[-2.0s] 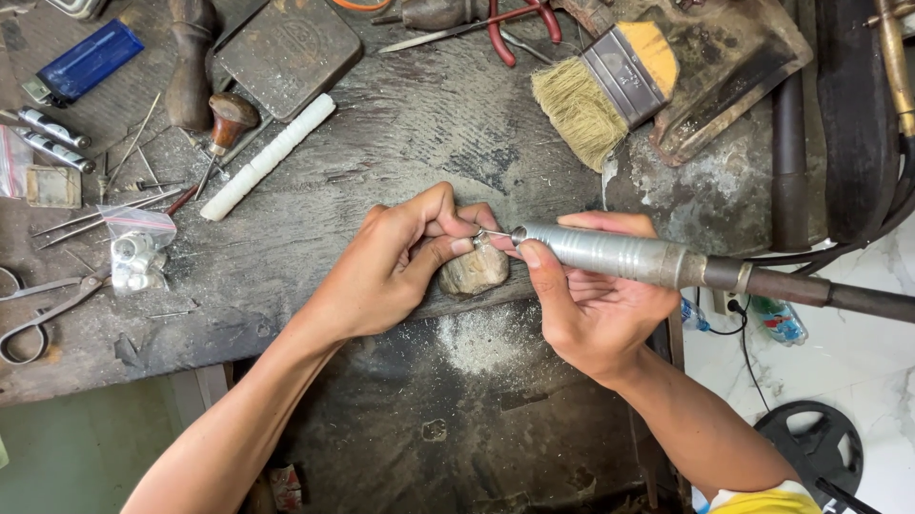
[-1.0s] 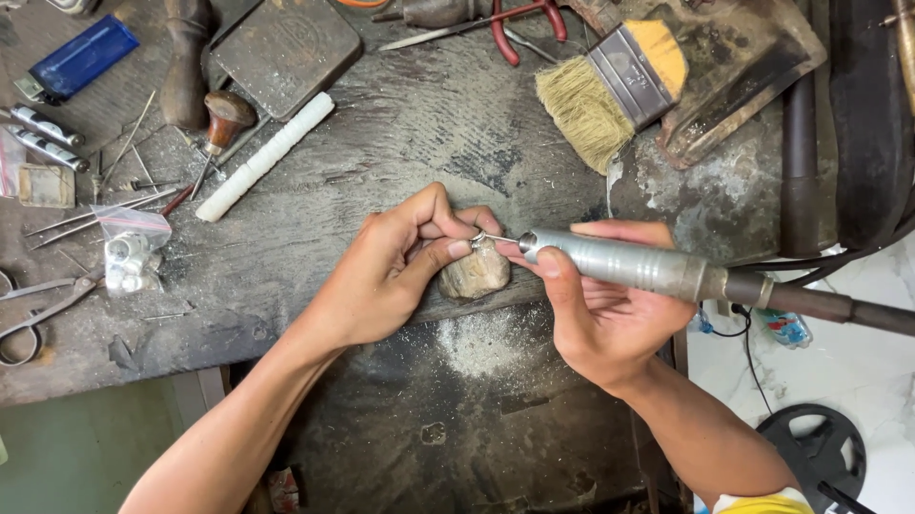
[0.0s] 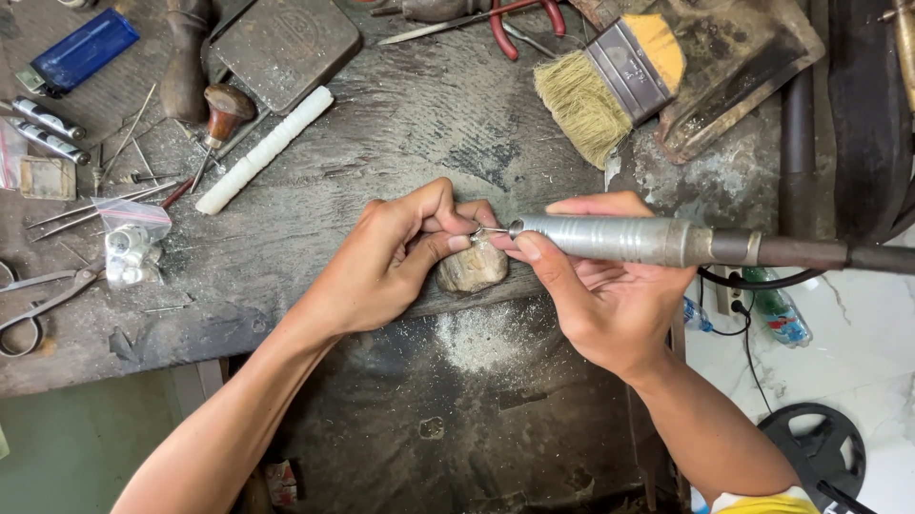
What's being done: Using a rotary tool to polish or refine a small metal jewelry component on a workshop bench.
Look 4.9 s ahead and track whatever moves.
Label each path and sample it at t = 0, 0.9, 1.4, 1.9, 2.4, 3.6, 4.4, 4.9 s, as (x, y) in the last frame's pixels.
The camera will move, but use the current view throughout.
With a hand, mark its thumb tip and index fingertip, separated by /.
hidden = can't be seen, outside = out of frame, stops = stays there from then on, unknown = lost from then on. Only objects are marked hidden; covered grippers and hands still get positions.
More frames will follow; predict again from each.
silver rotary tool handpiece: (615, 238) (613, 240) (611, 241) (640, 251) (641, 245) (629, 255) (638, 247) (625, 256)
small silver ring: (478, 233) (477, 233) (477, 232) (474, 230) (475, 225) (433, 214) (433, 214) (478, 227)
white plastic stick: (265, 150) (265, 150) (265, 150) (265, 150) (265, 150) (364, 164) (320, 127) (320, 127)
left hand: (459, 237)/(451, 245) (459, 237)/(453, 244) (461, 234)/(449, 242) (461, 230)/(440, 242) (462, 227)/(453, 237) (371, 199)/(351, 185) (434, 228)/(442, 179) (465, 226)/(485, 216)
right hand: (531, 241)/(563, 216) (531, 245)/(555, 215) (525, 249)/(553, 215) (553, 251)/(584, 221) (585, 249)/(606, 210) (569, 263)/(590, 223) (589, 250)/(613, 223) (568, 258)/(586, 229)

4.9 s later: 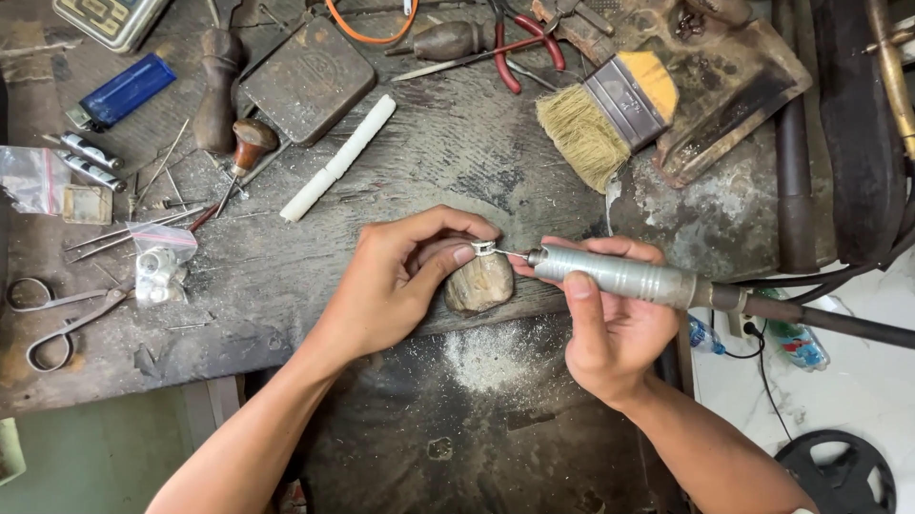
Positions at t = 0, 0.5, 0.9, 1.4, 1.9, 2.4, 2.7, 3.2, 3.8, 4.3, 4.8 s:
silver rotary tool handpiece: (623, 276) (627, 278) (625, 278) (624, 286) (617, 303) (613, 305) (607, 311) (592, 324) (591, 324) (619, 313) (603, 318)
left hand: (471, 248)/(490, 238) (473, 256)/(486, 244) (469, 249)/(480, 243) (475, 253)/(485, 219) (469, 256)/(482, 252) (473, 260)/(467, 264) (474, 257)/(456, 262) stops
right hand: (569, 278)/(586, 250) (570, 276)/(590, 253) (569, 275)/(593, 249) (565, 283)/(591, 254) (554, 297)/(590, 266) (549, 296)/(583, 269) (539, 301)/(579, 272) (524, 308)/(556, 274) (520, 306)/(551, 268) (553, 303)/(578, 270) (538, 311)/(556, 272)

